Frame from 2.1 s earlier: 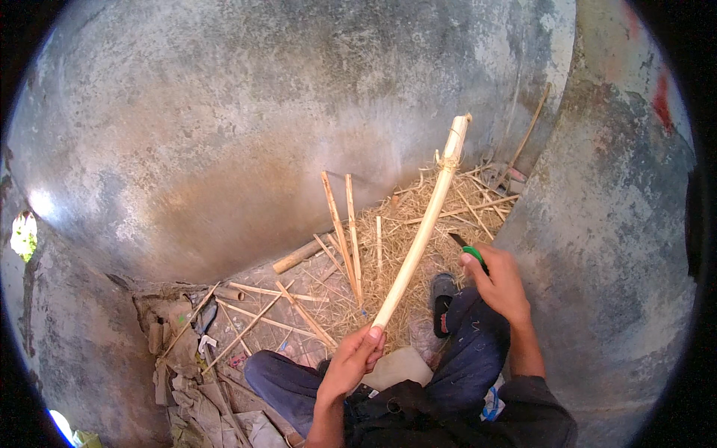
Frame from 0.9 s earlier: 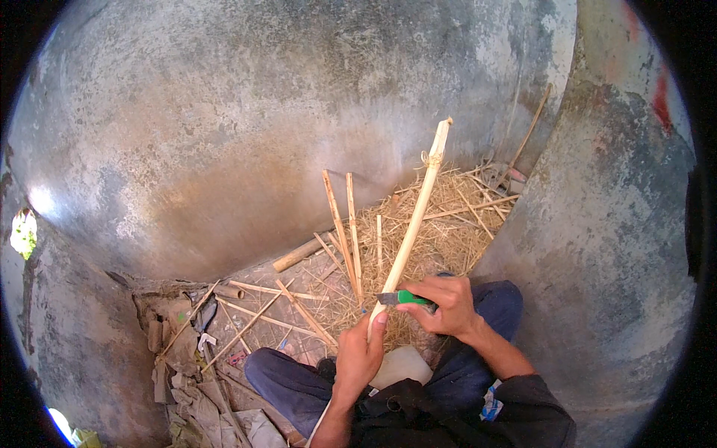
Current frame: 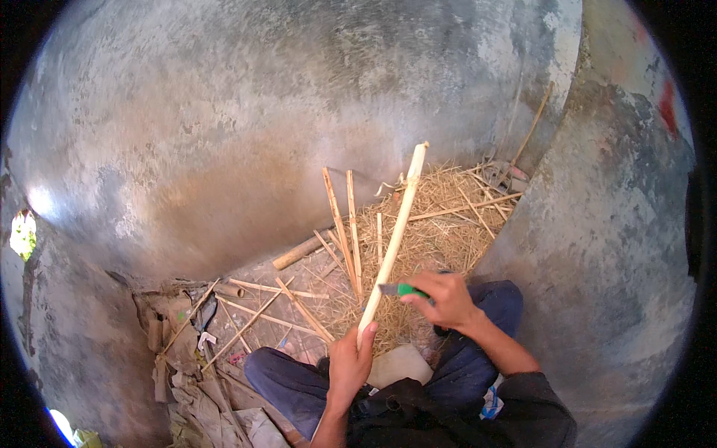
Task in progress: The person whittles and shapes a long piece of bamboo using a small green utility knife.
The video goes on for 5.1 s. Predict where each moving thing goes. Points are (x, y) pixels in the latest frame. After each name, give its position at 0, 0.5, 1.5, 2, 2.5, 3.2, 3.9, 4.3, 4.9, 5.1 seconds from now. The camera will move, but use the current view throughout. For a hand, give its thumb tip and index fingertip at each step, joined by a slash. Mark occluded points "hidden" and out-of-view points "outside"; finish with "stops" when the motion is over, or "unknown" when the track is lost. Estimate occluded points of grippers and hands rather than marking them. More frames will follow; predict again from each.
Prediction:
long split bamboo strip: (387, 267) (393, 265) (395, 266) (391, 286) (393, 272) (384, 291) (391, 294) (364, 299) (352, 295) (352, 294)
green utility knife: (406, 290) (396, 299) (393, 311) (472, 219) (391, 313) (441, 234) (445, 214) (389, 227) (371, 230) (373, 228)
left hand: (372, 326)/(368, 338) (380, 320)/(374, 326) (385, 324)/(377, 323) (374, 350)/(370, 356) (380, 332)/(373, 332) (368, 348)/(363, 361) (367, 341)/(365, 359) (353, 339)/(349, 349) (346, 338)/(341, 346) (345, 338)/(340, 346)
right hand: (406, 295)/(408, 280) (391, 309)/(398, 291) (389, 321)/(397, 305) (458, 228)/(462, 223) (388, 323)/(396, 307) (434, 238)/(437, 232) (425, 223)/(431, 206) (390, 237)/(389, 211) (370, 236)/(367, 221) (370, 234)/(369, 216)

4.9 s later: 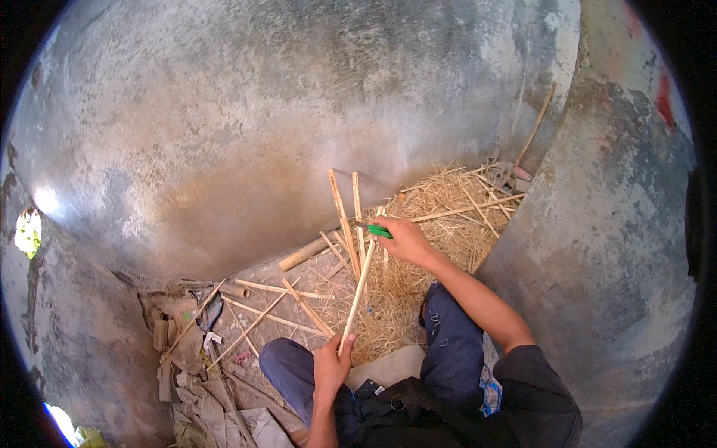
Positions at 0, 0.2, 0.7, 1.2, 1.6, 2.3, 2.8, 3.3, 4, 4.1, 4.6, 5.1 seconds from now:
long split bamboo strip: (358, 293) (358, 293) (361, 297) (360, 292) (369, 285) (356, 277) (385, 275) (377, 261) (376, 258) (378, 258) (383, 257) (391, 260)
green utility knife: (376, 230) (378, 228) (381, 235) (400, 220) (426, 208) (404, 234) (434, 233) (383, 304) (385, 301) (381, 303) (395, 279) (393, 305)
left hand: (352, 336)/(347, 344) (351, 336)/(346, 344) (350, 338)/(346, 346) (344, 338)/(349, 358) (345, 332)/(351, 353) (343, 327)/(351, 345) (352, 344)/(359, 360) (351, 323)/(361, 340) (365, 324)/(365, 323) (370, 324)/(367, 320) (368, 328)/(365, 329) (364, 328)/(369, 338)
right hand: (375, 236)/(373, 221) (375, 233)/(375, 216) (382, 241)/(378, 234) (388, 228)/(380, 227) (421, 202)/(414, 197) (389, 240)/(388, 227) (412, 230)/(409, 227) (378, 313)/(382, 298) (381, 311)/(385, 294) (379, 314)/(383, 297) (394, 282)/(399, 269) (388, 312)/(394, 298)

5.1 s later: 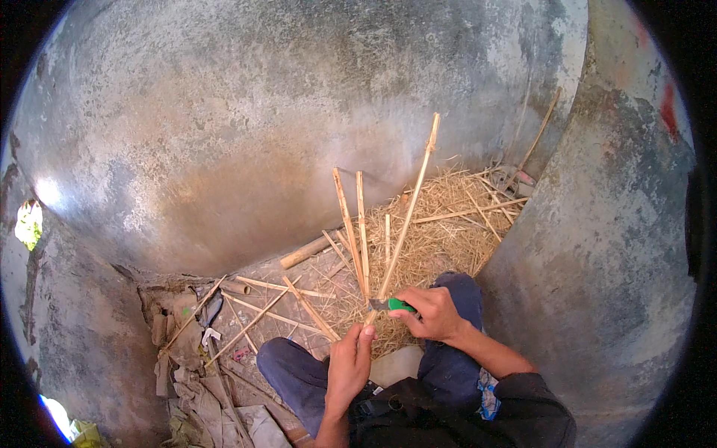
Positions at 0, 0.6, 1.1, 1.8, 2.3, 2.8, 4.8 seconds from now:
long split bamboo strip: (394, 260) (395, 260) (400, 289) (389, 265) (391, 273) (408, 282) (386, 280)
green utility knife: (395, 305) (394, 298) (452, 216) (386, 310) (405, 273) (448, 239) (460, 221)
left hand: (367, 328)/(370, 338) (372, 329)/(365, 336) (367, 356)/(362, 367) (371, 331)/(362, 339) (371, 338)/(362, 345) (367, 346)/(372, 364) (349, 344)/(355, 365)
right hand: (391, 312)/(397, 298) (387, 308)/(396, 294) (445, 219)/(448, 215) (382, 321)/(386, 305) (406, 276)/(411, 266) (446, 245)/(446, 244) (468, 205)/(450, 215)

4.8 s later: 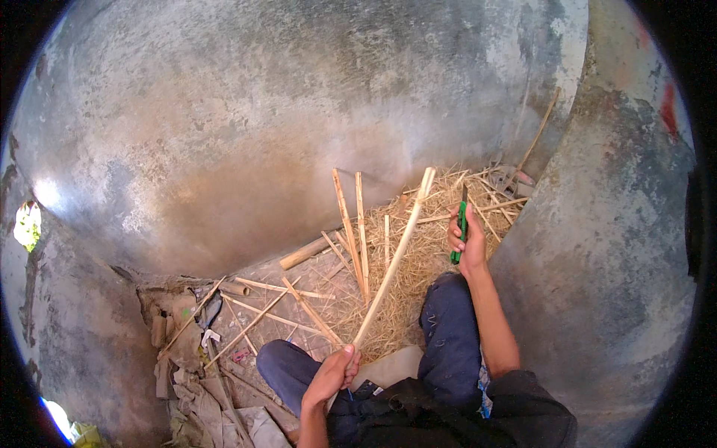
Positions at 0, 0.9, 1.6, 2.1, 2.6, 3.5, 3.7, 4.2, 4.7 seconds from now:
long split bamboo strip: (388, 280) (388, 290) (389, 289) (405, 286) (381, 278) (389, 283) (383, 281) (385, 272) (394, 265)
green utility knife: (462, 222) (449, 219) (450, 230) (468, 236) (466, 225) (424, 272) (449, 251) (429, 281) (399, 301)
left hand: (350, 345)/(357, 365) (354, 357)/(350, 362) (375, 340)/(361, 333) (370, 333)/(381, 326) (349, 331)/(369, 331) (355, 329)/(378, 337) (350, 330)/(375, 337) (357, 324)/(376, 326) (374, 327)/(375, 317)
right hand: (470, 205)/(451, 215) (436, 214)/(431, 226) (435, 223)/(429, 234) (454, 230)/(449, 243) (445, 222)/(449, 214) (396, 289)/(388, 280) (418, 255)/(414, 249) (411, 291)/(415, 271) (393, 312)/(395, 294)

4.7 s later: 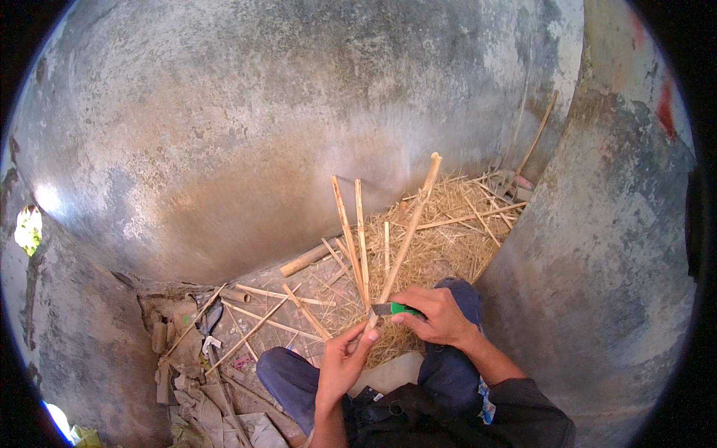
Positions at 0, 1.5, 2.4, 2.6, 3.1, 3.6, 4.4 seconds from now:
long split bamboo strip: (393, 272) (394, 291) (387, 276) (385, 276) (387, 290) stops
green utility knife: (398, 308) (440, 234) (387, 313) (387, 309) (419, 250) (429, 238) (442, 241)
left hand: (373, 333)/(374, 324) (367, 351)/(376, 350) (354, 338)/(372, 357) (357, 337)/(371, 355) (360, 346)/(367, 369) (362, 362)/(369, 375) (365, 359)/(358, 361)
right hand: (392, 319)/(394, 300) (430, 239)/(435, 235) (384, 323)/(388, 306) (383, 322)/(389, 303) (413, 261)/(419, 251) (431, 241)/(425, 250) (425, 242)/(430, 233)

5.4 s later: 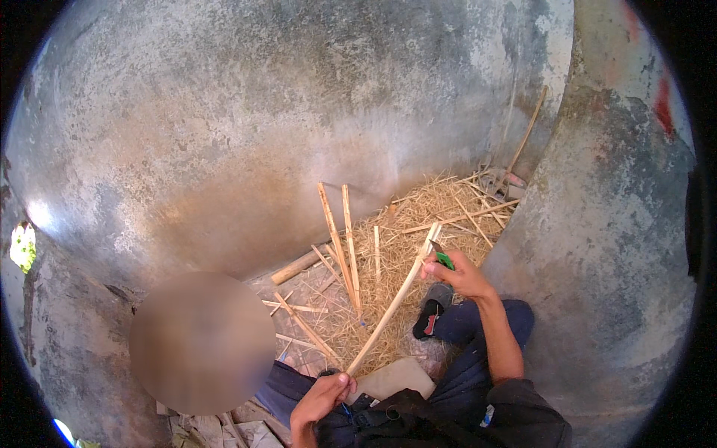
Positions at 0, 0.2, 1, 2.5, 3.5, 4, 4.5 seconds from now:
long split bamboo strip: (389, 314) (392, 315) (400, 324) (398, 274) (400, 267) (429, 296) (399, 271)
green utility knife: (444, 259) (449, 261) (470, 258) (413, 292) (401, 315) (463, 231) (415, 302)
left hand: (345, 373)/(354, 391) (342, 375)/(351, 397) (356, 386)/(357, 392) (362, 340)/(372, 344) (376, 341)/(379, 332) (379, 371)/(385, 368) (366, 343)/(372, 339)
right hand: (427, 266)/(424, 275) (432, 271)/(430, 281) (454, 262)/(453, 273) (407, 300)/(411, 289) (392, 326)/(399, 310) (451, 240)/(450, 236) (411, 307)/(415, 297)

